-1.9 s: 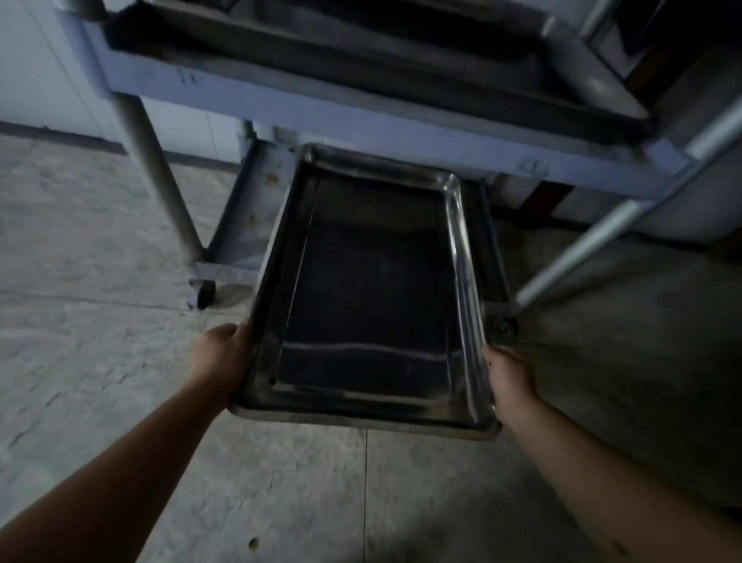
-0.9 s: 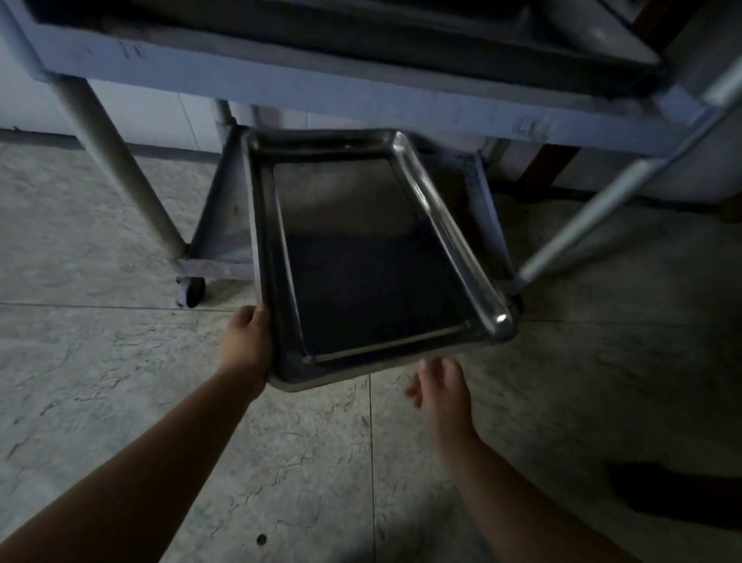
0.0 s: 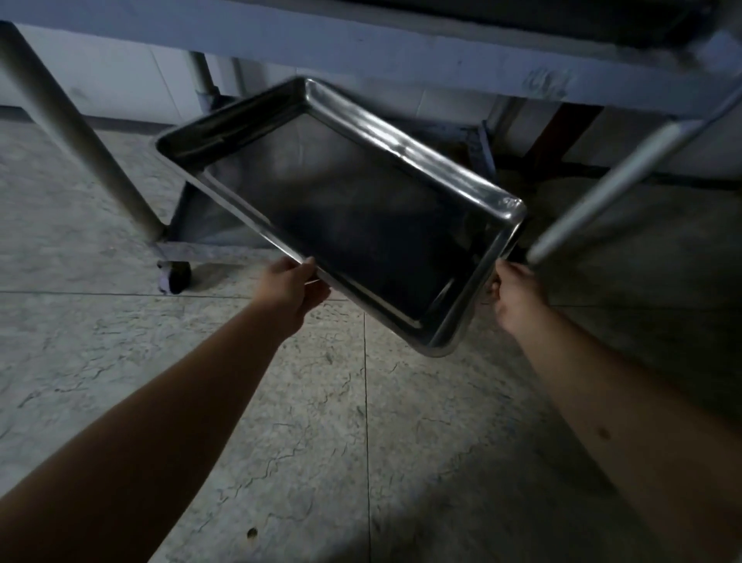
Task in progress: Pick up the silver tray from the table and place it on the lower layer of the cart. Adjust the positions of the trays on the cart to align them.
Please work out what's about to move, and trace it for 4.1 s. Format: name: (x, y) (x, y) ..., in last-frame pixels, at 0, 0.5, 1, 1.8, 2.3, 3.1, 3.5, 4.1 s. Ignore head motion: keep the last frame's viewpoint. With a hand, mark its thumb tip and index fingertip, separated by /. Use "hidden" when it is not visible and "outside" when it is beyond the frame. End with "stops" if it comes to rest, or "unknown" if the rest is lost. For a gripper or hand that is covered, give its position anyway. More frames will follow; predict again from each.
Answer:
shiny silver tray: (345, 211) (346, 202) (348, 186) (361, 177) stops
left hand: (310, 263)/(318, 266) (332, 256)/(340, 259) (332, 235)/(332, 239) (361, 289)/(348, 282) (340, 307)/(314, 257) unknown
right hand: (496, 258)/(492, 262) (479, 308)/(471, 326) (456, 265)/(449, 270) (413, 291)/(424, 301) (390, 321)/(419, 267) unknown

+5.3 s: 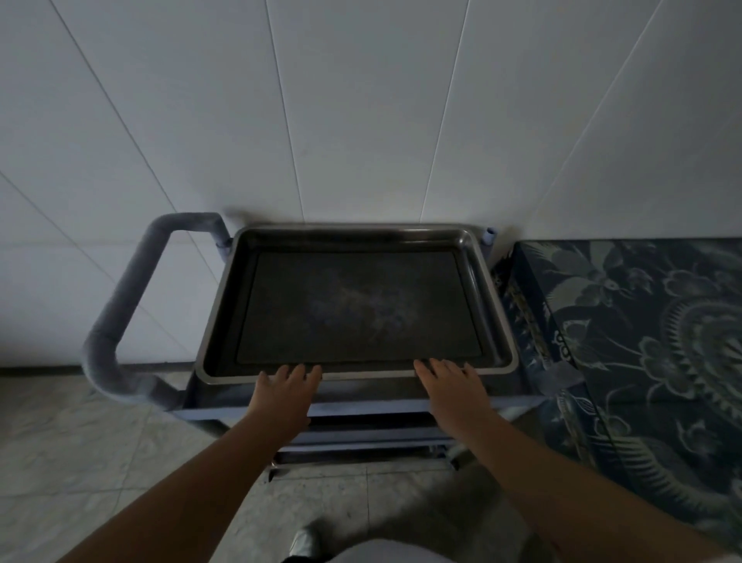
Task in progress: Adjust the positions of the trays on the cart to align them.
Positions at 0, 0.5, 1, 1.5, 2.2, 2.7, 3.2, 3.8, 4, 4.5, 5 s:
dark metal tray: (365, 424) (365, 424) (365, 424) (365, 424) (365, 424) (365, 424) (354, 378) (357, 371) (359, 371) (358, 358) (354, 354)
dark metal tray with whitish stain: (358, 304) (358, 314) (359, 325) (360, 326) (360, 326) (360, 326) (360, 326) (360, 326) (360, 326) hidden hidden
left hand: (309, 418)/(316, 360) (295, 413)/(312, 384) (317, 438)/(312, 388) (338, 502)/(319, 436) (325, 557)/(306, 484) (324, 538)/(307, 474) (343, 451)/(331, 406) (335, 453)/(331, 430) (342, 460)/(331, 437) (342, 459)/(330, 435) (345, 474)/(328, 439)
right hand: (434, 402)/(418, 357) (436, 408)/(424, 383) (436, 428)/(426, 386) (429, 501)/(431, 431) outside/(433, 490) (374, 534)/(397, 468) (391, 447)/(396, 407) (400, 443)/(398, 420) (397, 457)/(398, 428) (393, 456)/(398, 432) (393, 464)/(403, 433)

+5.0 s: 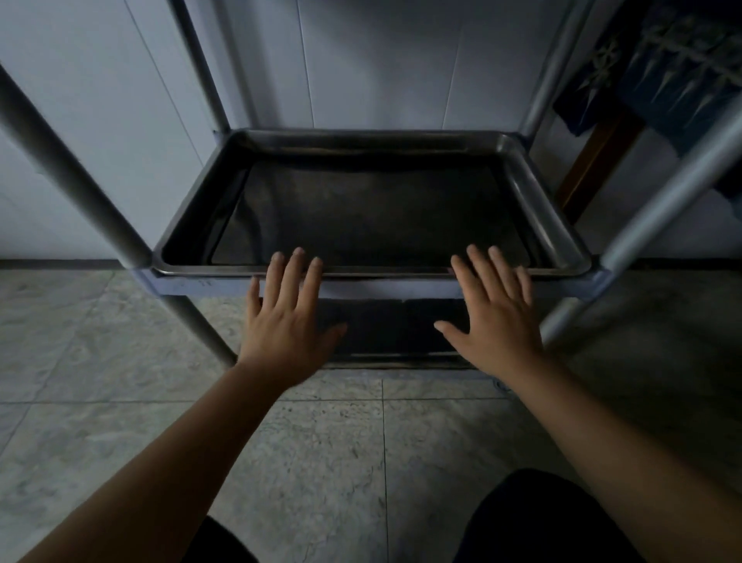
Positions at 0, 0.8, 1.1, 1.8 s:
shiny silver tray: (385, 329) (364, 310) stops
left hand: (345, 323)/(314, 255) (346, 389)/(336, 351) (335, 387)/(329, 350) (345, 397)/(330, 352)
right hand: (438, 320)/(459, 253) (401, 393)/(412, 354) (398, 391)/(412, 355) (399, 400)/(415, 354)

